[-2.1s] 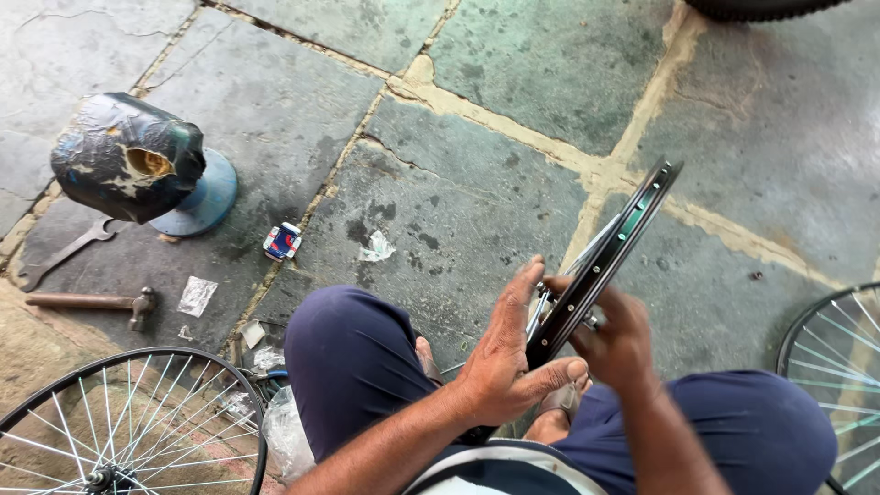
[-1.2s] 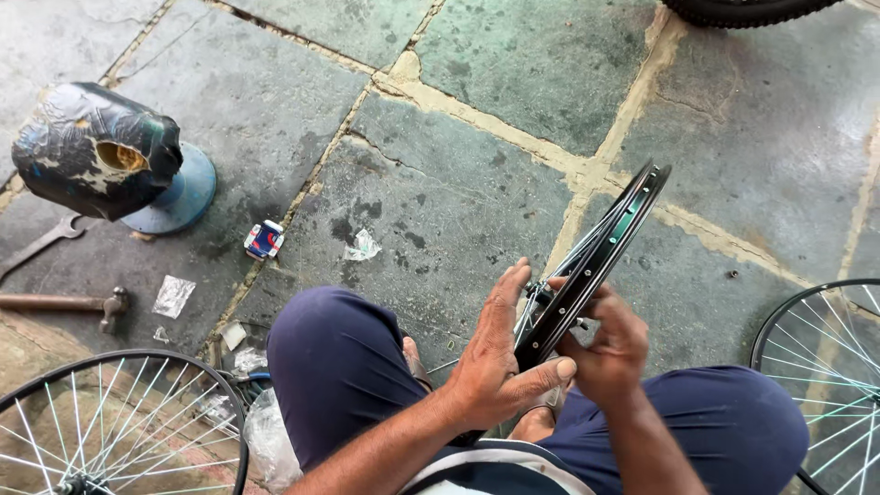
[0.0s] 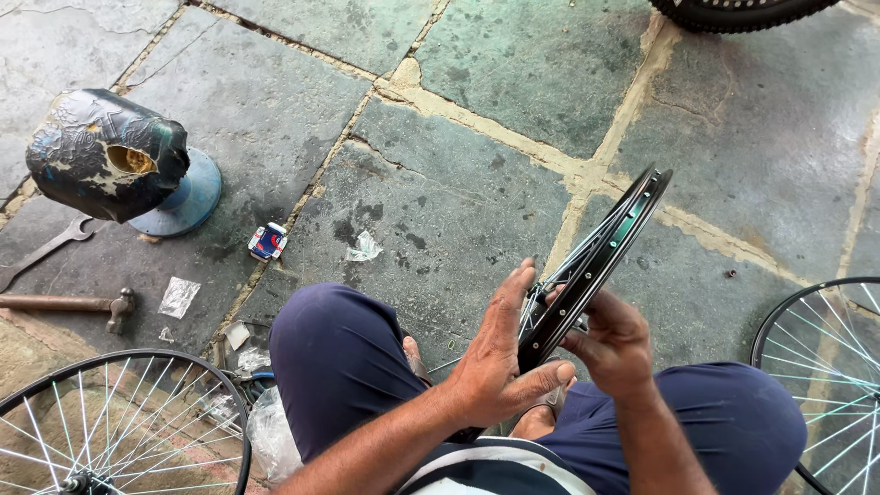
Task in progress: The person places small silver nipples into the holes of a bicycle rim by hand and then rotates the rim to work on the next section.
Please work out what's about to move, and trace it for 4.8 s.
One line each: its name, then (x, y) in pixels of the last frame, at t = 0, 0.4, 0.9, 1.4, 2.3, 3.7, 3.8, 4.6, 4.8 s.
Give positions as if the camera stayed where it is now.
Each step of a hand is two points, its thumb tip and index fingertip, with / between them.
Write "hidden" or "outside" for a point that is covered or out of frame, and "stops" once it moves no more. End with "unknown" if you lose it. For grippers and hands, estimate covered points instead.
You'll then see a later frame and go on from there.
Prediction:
black spoked bicycle rim: (567, 301) (553, 290) (553, 297) (560, 295) (561, 298) (564, 296) (562, 300) stops
small silver spoke key: (579, 323) (569, 301) hidden hidden (577, 322) stops
left hand: (566, 373)/(523, 271) (575, 319)/(569, 222) (556, 369)/(534, 275) (565, 369)/(546, 274) (562, 369)/(541, 277) (566, 369)/(546, 280) (564, 371)/(534, 277) (562, 366)/(528, 276) (577, 355)/(545, 255)
right hand: (560, 340)/(564, 293) (557, 323)/(582, 285) (576, 302)/(553, 285) (550, 338)/(564, 313) (551, 335)/(564, 310) (555, 315)/(576, 301) (541, 315)/(565, 303) (555, 319)/(566, 304) (565, 321)/(558, 304)

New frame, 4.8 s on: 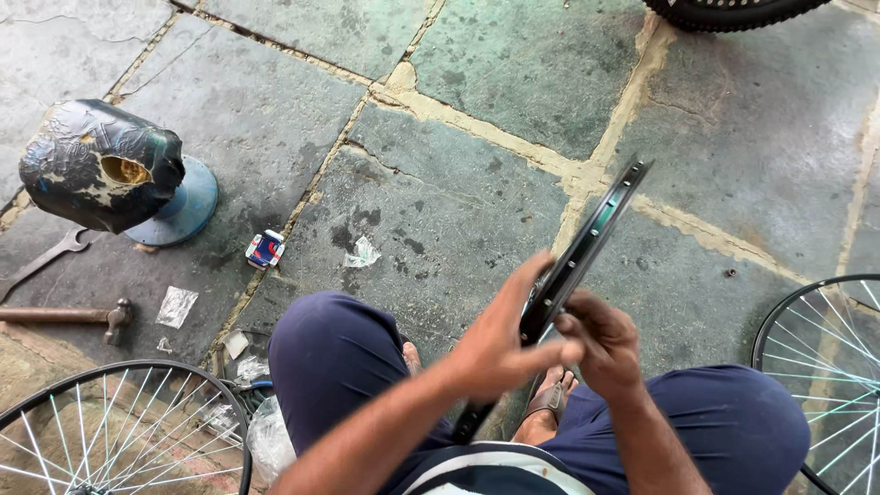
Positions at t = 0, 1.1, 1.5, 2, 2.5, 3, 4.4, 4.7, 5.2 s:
left hand: (573, 351)/(541, 251) (551, 367)/(515, 266) (546, 364)/(504, 263) (556, 376)/(516, 269) (561, 380)/(525, 277) (557, 371)/(515, 271) (564, 376)/(522, 275) (563, 374)/(521, 275) (585, 318)/(581, 216)
right hand: (561, 317)/(555, 301) (555, 315)/(560, 303) (553, 318)/(537, 297) (588, 320)/(582, 290) (535, 327)/(532, 293) (553, 306)/(559, 268) (579, 328)/(550, 302) (562, 309)/(572, 289) (585, 294)/(578, 279)

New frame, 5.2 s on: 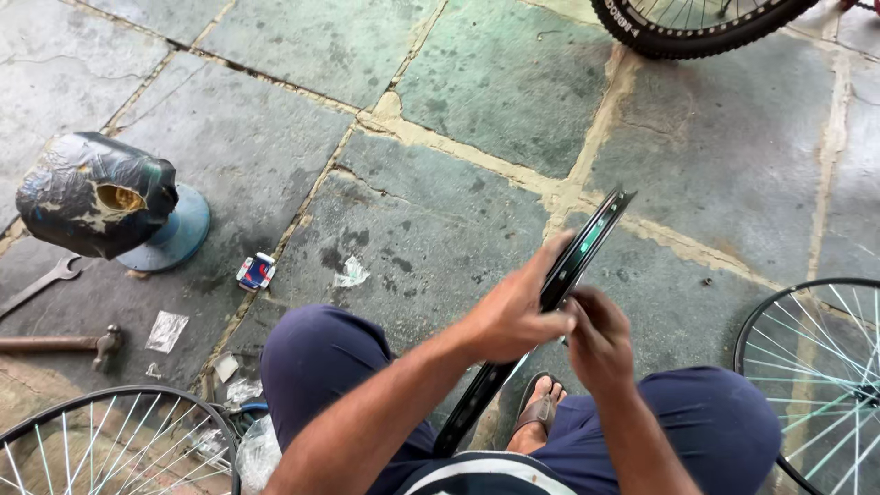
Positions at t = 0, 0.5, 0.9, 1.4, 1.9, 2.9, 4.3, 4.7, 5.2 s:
left hand: (572, 319)/(568, 224) (550, 386)/(527, 282) (544, 381)/(512, 280) (542, 383)/(509, 285) (537, 383)/(506, 286) (541, 379)/(502, 285) (543, 378)/(506, 285) (540, 376)/(505, 283) (537, 373)/(504, 285)
right hand: (574, 301)/(567, 287) (594, 301)/(572, 278) (549, 324)/(565, 307) (546, 305)/(560, 289) (524, 297)/(526, 284) (571, 312)/(550, 283) (564, 324)/(553, 285) (544, 315)/(551, 304) (553, 314)/(555, 293)

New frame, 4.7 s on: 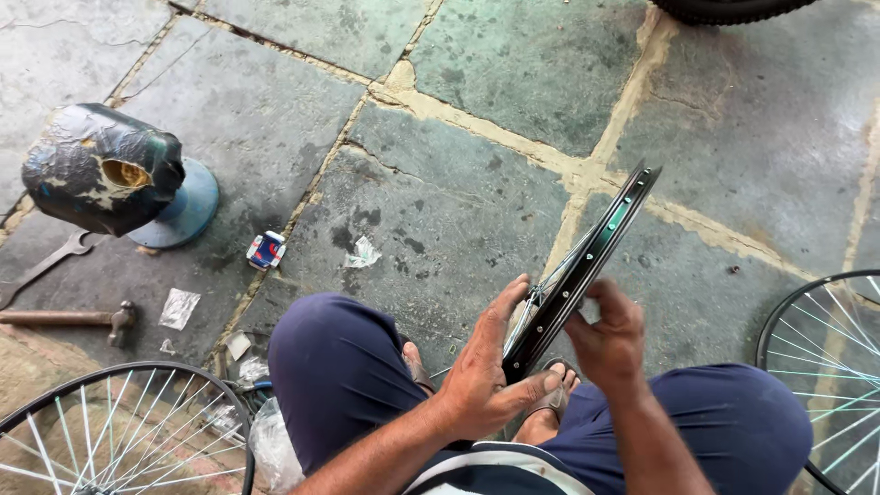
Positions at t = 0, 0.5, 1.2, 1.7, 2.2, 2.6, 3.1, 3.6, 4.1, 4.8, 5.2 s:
small silver spoke key: hidden hidden hidden (574, 326) (571, 328) (526, 295) (576, 329) hidden hidden (574, 328) (574, 327)
left hand: (553, 381)/(515, 281) (550, 377)/(513, 282) (542, 362)/(537, 264) (558, 373)/(521, 270) (561, 379)/(511, 272) (561, 377)/(506, 277) (564, 383)/(517, 279) stops
right hand: (556, 309)/(563, 298) (565, 308)/(568, 287) (559, 318)/(562, 295) (546, 307)/(563, 301) (552, 314)/(571, 289) (533, 306)/(547, 273) (538, 309)/(567, 319) (573, 343)/(539, 307) (543, 310)/(542, 277) (537, 318)/(563, 309) (568, 328)/(566, 305)

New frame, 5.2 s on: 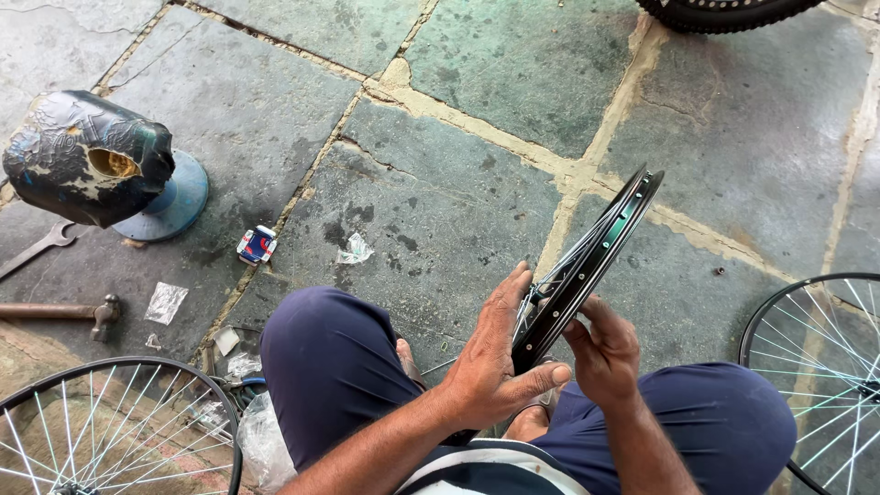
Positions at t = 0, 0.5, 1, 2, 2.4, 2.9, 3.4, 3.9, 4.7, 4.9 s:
left hand: (562, 376)/(520, 275) (561, 375)/(518, 274) (558, 373)/(515, 273) (542, 377)/(520, 277) (556, 381)/(524, 281) (556, 381)/(540, 292) (558, 383)/(539, 291) (556, 384)/(537, 290) (555, 382)/(516, 275) (551, 379)/(516, 278)
right hand: (567, 328)/(566, 305) (544, 339)/(543, 299) (551, 315)/(558, 302) (570, 317)/(551, 292) (533, 310)/(555, 307) (567, 337)/(541, 320) (533, 310)/(538, 286) (544, 316)/(563, 302) (568, 325)/(547, 305) (565, 313)/(544, 293)

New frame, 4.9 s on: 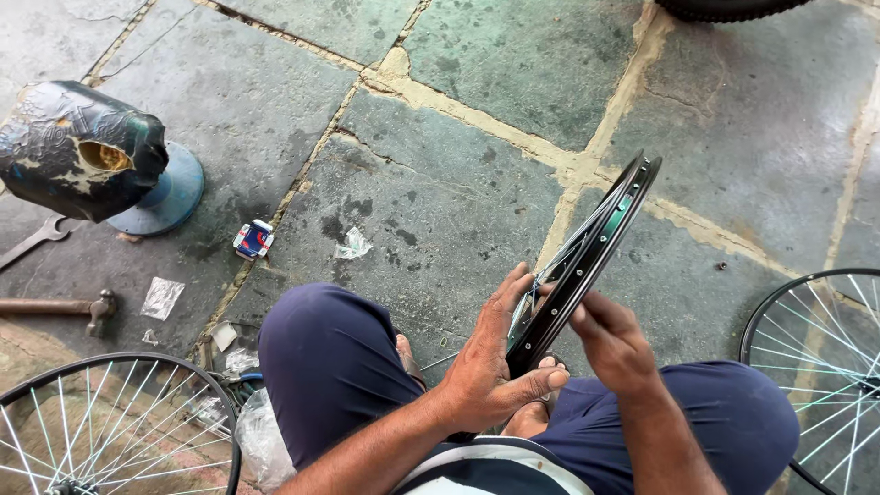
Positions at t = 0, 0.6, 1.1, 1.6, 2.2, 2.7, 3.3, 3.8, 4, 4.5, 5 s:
black spoked bicycle rim: (558, 296) (561, 295) (560, 297) (561, 297) (556, 294) (552, 295) (555, 297) (551, 288) (538, 301) (563, 304) (560, 300)
left hand: (557, 382)/(520, 276) (558, 381)/(518, 275) (561, 380)/(523, 277) (560, 383)/(519, 275) (556, 377)/(517, 275) (555, 372)/(515, 273) (556, 381)/(518, 279) (586, 316)/(565, 212) (559, 348)/(545, 246) (562, 384)/(536, 278) (559, 379)/(530, 274)
right hand: (570, 312)/(549, 290) (541, 318)/(558, 301) (535, 308)/(575, 301) (555, 332)/(551, 296) (568, 327)/(554, 287) (554, 318)/(551, 299) (536, 310)/(562, 302) (563, 314)/(556, 301) (575, 321)/(576, 302) (578, 321)/(570, 292) (566, 317)/(582, 284)

